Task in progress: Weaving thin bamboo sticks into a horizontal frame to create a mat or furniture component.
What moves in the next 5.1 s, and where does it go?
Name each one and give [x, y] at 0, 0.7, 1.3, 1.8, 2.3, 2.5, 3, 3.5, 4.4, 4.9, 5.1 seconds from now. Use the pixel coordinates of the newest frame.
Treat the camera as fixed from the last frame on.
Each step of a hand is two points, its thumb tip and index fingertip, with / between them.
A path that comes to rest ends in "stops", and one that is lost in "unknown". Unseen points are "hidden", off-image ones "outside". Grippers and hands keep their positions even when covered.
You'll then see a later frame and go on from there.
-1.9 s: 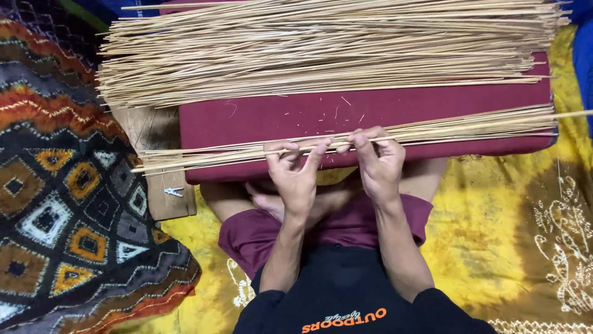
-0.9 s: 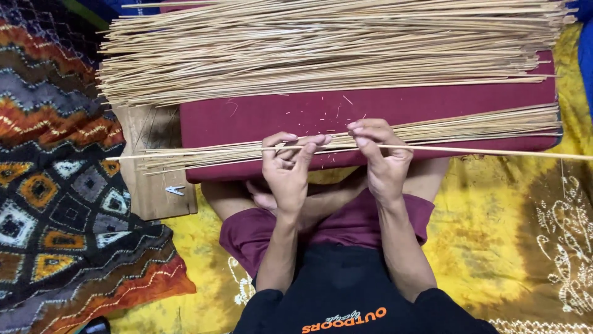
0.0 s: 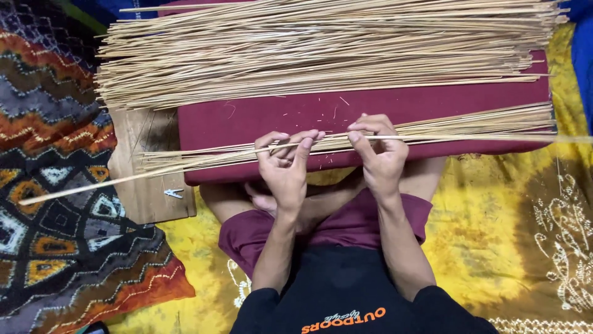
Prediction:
left hand: [311, 137]/[286, 136] [310, 144]/[293, 150] [314, 141]/[298, 147] [326, 142]/[311, 148] [306, 140]/[291, 146] [304, 140]/[290, 145] [305, 144]/[290, 150] [308, 142]/[293, 150] [300, 140]/[285, 147] [303, 136]/[288, 140] [321, 141]/[306, 146]
right hand: [347, 131]/[348, 128] [358, 135]/[351, 139] [340, 138]/[355, 141] [335, 140]/[349, 124] [342, 155]/[331, 140] [333, 147]/[333, 142] [332, 146]/[326, 147] [339, 136]/[330, 145] [348, 136]/[345, 142] [342, 146]/[338, 129] [349, 127]/[355, 144]

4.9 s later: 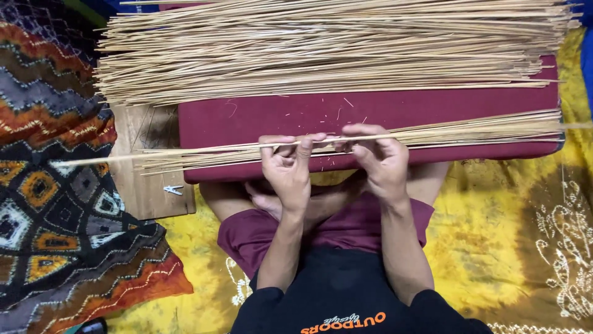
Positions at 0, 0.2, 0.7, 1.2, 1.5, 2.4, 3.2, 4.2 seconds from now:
long thin bamboo stick: [332, 139] [330, 145] [334, 148] [331, 142] [331, 153] [328, 145] [331, 143] [324, 138]
left hand: [309, 136]/[293, 140] [327, 141]/[312, 146] [339, 146]/[323, 148] [323, 138]/[310, 142] [328, 146]/[313, 150] [326, 142]/[303, 149] [333, 142]/[309, 147] [319, 134]/[299, 142]
right hand: [348, 147]/[344, 130] [355, 128]/[361, 146] [379, 130]/[362, 147] [353, 138]/[345, 145] [361, 128]/[349, 148] [336, 150]/[337, 146] [339, 147]/[342, 144] [329, 139]/[330, 142]

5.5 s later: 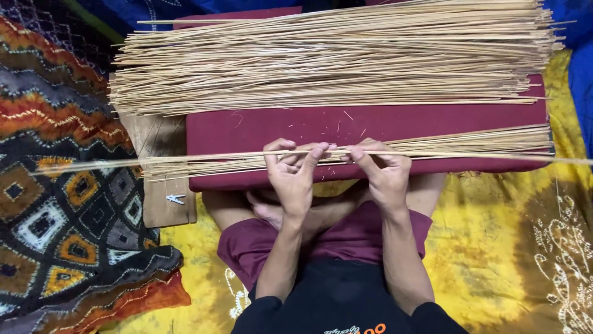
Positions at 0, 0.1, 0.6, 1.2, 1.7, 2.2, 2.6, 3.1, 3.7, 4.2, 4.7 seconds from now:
long thin bamboo stick: [320, 150] [314, 151] [316, 152] [317, 152] [300, 151] [292, 155] [282, 163] [312, 155] [287, 150] [260, 147] [248, 153]
left hand: [319, 149]/[290, 145] [323, 149]/[295, 146] [304, 146]/[281, 150] [307, 147]/[283, 146] [303, 146]/[282, 144] [311, 149]/[291, 151] [347, 158]/[328, 161] [302, 147]/[283, 146] [300, 144]/[278, 142] [294, 140]/[274, 141] [288, 145]/[279, 152]
right hand: [350, 151]/[348, 152] [348, 150]/[347, 151] [357, 144]/[343, 148] [352, 148]/[352, 137] [350, 149]/[344, 149] [358, 149]/[355, 154] [405, 136]/[388, 155] [353, 154]/[351, 154] [356, 141]/[358, 136] [377, 133]/[369, 133] [353, 156]/[350, 157]

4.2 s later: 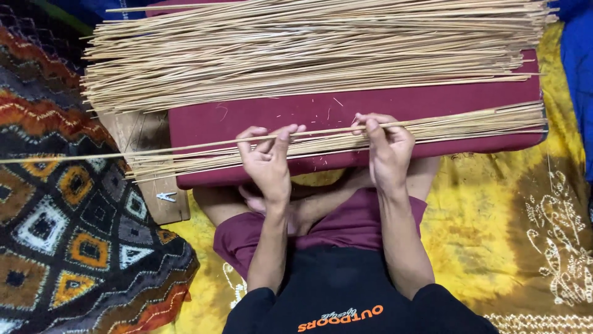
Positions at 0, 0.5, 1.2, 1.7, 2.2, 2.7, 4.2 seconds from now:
long thin bamboo stick: [250, 139] [238, 145] [218, 150] [209, 144] [205, 149] [198, 141] [199, 161]
left hand: [284, 131]/[264, 132] [279, 136]/[270, 143] [311, 137]/[294, 140] [286, 134]/[279, 131] [320, 141]/[299, 133] [311, 139]/[288, 139] [320, 140]/[306, 147]
right hand: [369, 120]/[361, 121] [345, 145]/[342, 145] [362, 132]/[357, 138] [379, 132]/[364, 137] [366, 139]/[355, 141] [362, 141]/[346, 145] [374, 126]/[352, 140]

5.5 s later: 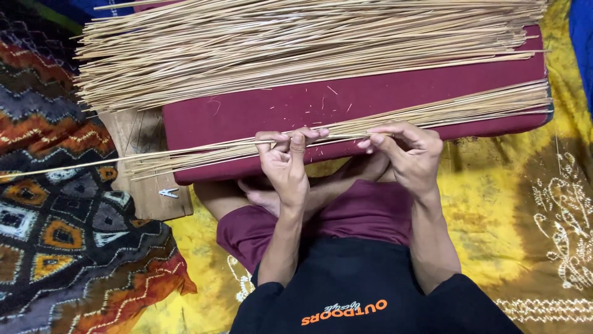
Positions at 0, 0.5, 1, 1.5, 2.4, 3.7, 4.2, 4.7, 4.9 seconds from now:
long thin bamboo stick: [195, 149] [194, 151] [184, 155] [185, 151] [182, 164] [208, 135] [216, 138] [213, 145] [211, 140]
left hand: [298, 132]/[286, 138] [308, 133]/[294, 140] [317, 137]/[303, 142] [327, 136]/[315, 141] [314, 136]/[308, 141] [297, 125]/[296, 127] [310, 126]/[298, 132] [315, 127]/[302, 133] [297, 122]/[285, 127]
right hand: [368, 135]/[368, 133] [361, 135]/[363, 141] [343, 144]/[347, 127] [357, 126]/[367, 151] [351, 136]/[345, 135] [388, 133]/[394, 123] [420, 139]/[398, 124] [421, 106]/[391, 129] [417, 88]/[404, 95]

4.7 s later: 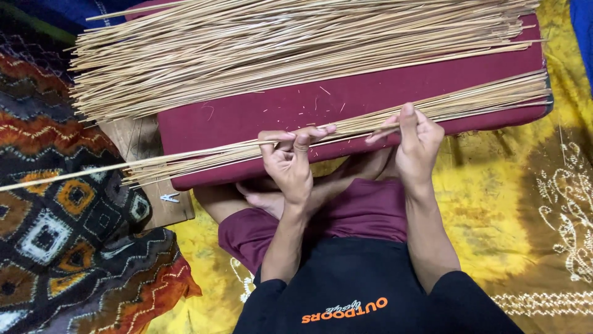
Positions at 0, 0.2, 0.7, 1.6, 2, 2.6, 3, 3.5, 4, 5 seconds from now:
long thin bamboo stick: [206, 151] [203, 147] [200, 146] [197, 151] [195, 141] [193, 132] [197, 136] [215, 143] [266, 109] [247, 103]
left hand: [305, 130]/[293, 136] [287, 125]/[276, 131] [287, 124]/[278, 130] [293, 121]/[284, 125] [285, 115]/[287, 116] [266, 112]/[286, 108] [281, 113]/[294, 107] [317, 126]/[310, 111] [284, 113]/[281, 106] [272, 118]/[246, 88]
right hand: [412, 103]/[384, 128] [408, 86]/[396, 92] [373, 116]/[371, 112] [370, 140]/[365, 137] [348, 165]/[347, 170] [362, 173]/[360, 178] [387, 103]/[362, 91] [405, 89]/[391, 92] [476, 71]/[463, 70] [462, 76]/[446, 75]

